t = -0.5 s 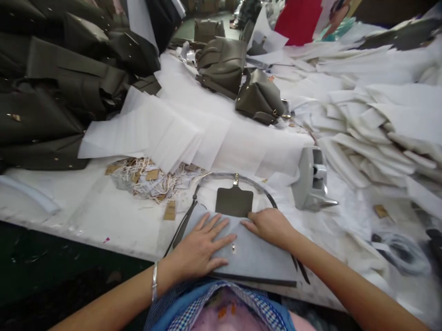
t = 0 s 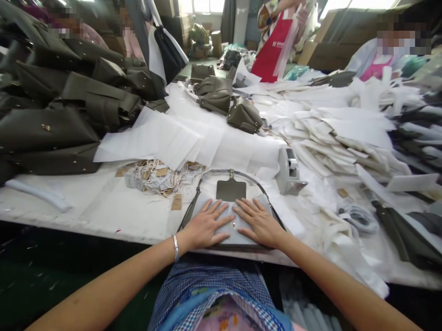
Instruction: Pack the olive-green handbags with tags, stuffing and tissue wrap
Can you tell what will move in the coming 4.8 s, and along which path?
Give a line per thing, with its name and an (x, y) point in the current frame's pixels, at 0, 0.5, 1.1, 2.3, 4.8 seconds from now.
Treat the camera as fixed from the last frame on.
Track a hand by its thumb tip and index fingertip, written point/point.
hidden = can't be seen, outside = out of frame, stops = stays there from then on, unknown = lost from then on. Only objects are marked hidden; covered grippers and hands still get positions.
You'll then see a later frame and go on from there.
olive-green handbag with strap: (231, 213) (231, 216) (229, 221) (225, 220) (229, 219)
left hand: (228, 238)/(234, 218) (228, 242)/(235, 220) (227, 240)/(234, 220) (222, 243)/(235, 241) (217, 243)/(227, 243)
right hand: (238, 231)/(232, 209) (234, 184)/(234, 174) (243, 226)/(230, 224) (230, 227)/(231, 225) (224, 245)/(223, 211)

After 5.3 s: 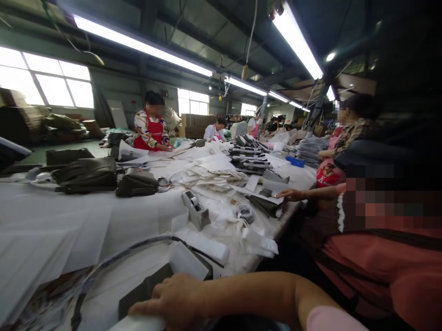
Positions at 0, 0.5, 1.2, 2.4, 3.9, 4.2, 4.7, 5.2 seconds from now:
olive-green handbag with strap: (148, 294) (142, 316) (141, 313) (148, 316) (151, 314) (153, 308) (151, 312) (146, 312)
folded white foam pad: (135, 324) outside outside (145, 325) (148, 323) (151, 313) (148, 313) (147, 323)
white foam tube: hidden hidden hidden hidden (279, 330) outside outside hidden
right hand: outside/(130, 310) outside/(136, 314) (172, 329)/(146, 320) (232, 280)/(226, 280) outside/(292, 321) outside/(235, 327) (184, 325)/(177, 325) (195, 305)/(180, 294)

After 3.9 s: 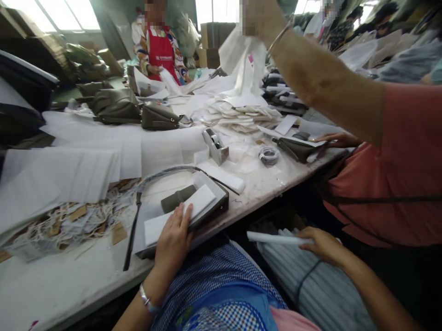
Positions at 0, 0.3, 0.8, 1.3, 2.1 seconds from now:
white foam tube: (278, 239) (219, 245) (197, 226) hidden hidden
left hand: (187, 229)/(191, 206) (182, 225)/(190, 204) (192, 228)/(189, 203) (184, 227)/(192, 208) (193, 223)/(201, 206)
right hand: (300, 245)/(292, 237) (249, 239)/(243, 231) (204, 221)/(200, 220) (213, 213)/(200, 204) (222, 209)/(214, 202)

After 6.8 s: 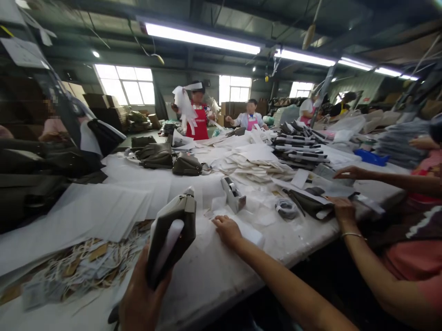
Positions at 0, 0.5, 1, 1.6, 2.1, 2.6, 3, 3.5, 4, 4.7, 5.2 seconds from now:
olive-green handbag with strap: (169, 241) (169, 233) (168, 233) (167, 233) (179, 236) (188, 260) (186, 267) stops
folded white foam pad: (153, 234) (152, 229) (152, 229) (151, 230) (156, 251) (186, 260) (187, 272) (186, 273) (186, 273) (185, 274) (182, 276)
white foam tube: (168, 246) (166, 244) (165, 244) (164, 243) (183, 245) hidden hidden hidden hidden hidden hidden
translucent white tissue strip: (215, 213) (195, 265) outside (209, 255) (218, 291) (220, 304) (219, 301) (215, 211) (214, 207) (210, 284) (211, 285)
right hand: (218, 228)/(212, 223) (193, 288)/(186, 290) (177, 272)/(170, 274) (196, 211)/(194, 195) (200, 266)/(198, 243) (237, 234)/(232, 227) (213, 209)/(208, 207) (204, 232)/(205, 222) (201, 222)/(202, 219) (245, 317)/(231, 311) (206, 262)/(200, 248)

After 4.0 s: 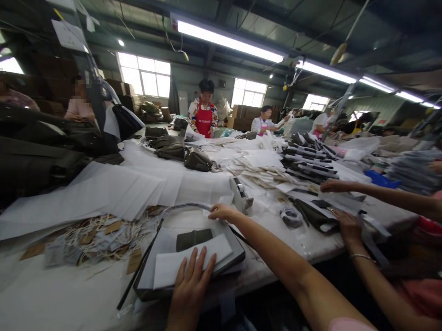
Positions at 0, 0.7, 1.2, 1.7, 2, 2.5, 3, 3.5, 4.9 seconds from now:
translucent white tissue strip: (224, 204) (222, 270) (218, 275) (221, 269) (219, 271) (220, 270) (220, 271) (220, 255) (222, 204)
left hand: (198, 275)/(215, 255) (207, 275)/(214, 259) (209, 274)/(212, 265) (209, 274)/(212, 261) (208, 274)/(214, 257) (209, 274)/(212, 260) (208, 274)/(212, 259) (208, 273)/(212, 258) (206, 273)/(213, 255)
right hand: (208, 217)/(209, 214) (258, 303)/(245, 297) (213, 254)/(207, 240) (212, 240)/(207, 236) (215, 256)/(209, 243) (215, 249)/(211, 248) (217, 250)/(213, 244) (212, 214)/(209, 215) (219, 217)/(217, 219)

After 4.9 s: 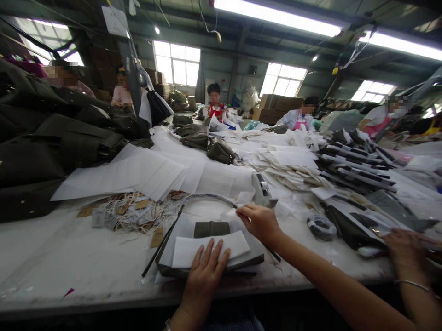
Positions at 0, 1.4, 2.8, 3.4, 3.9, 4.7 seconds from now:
olive-green handbag with strap: (210, 245) (208, 245) (213, 236) (211, 236) (210, 239) (212, 241)
folded white foam pad: (211, 250) (209, 249) (206, 233) (210, 241) (208, 245) (210, 245)
translucent white tissue strip: (244, 200) (236, 233) hidden (234, 227) (236, 232) (241, 240)
left hand: (221, 266)/(229, 250) (220, 269)/(239, 254) (215, 252)/(234, 230) (219, 261)/(236, 248) (224, 262)/(236, 250) (228, 266)/(238, 253)
right hand: (238, 213)/(236, 215) (244, 266)/(237, 257) (231, 265)/(234, 264) (237, 291)/(241, 297) (222, 227)/(217, 220) (233, 230)/(234, 233)

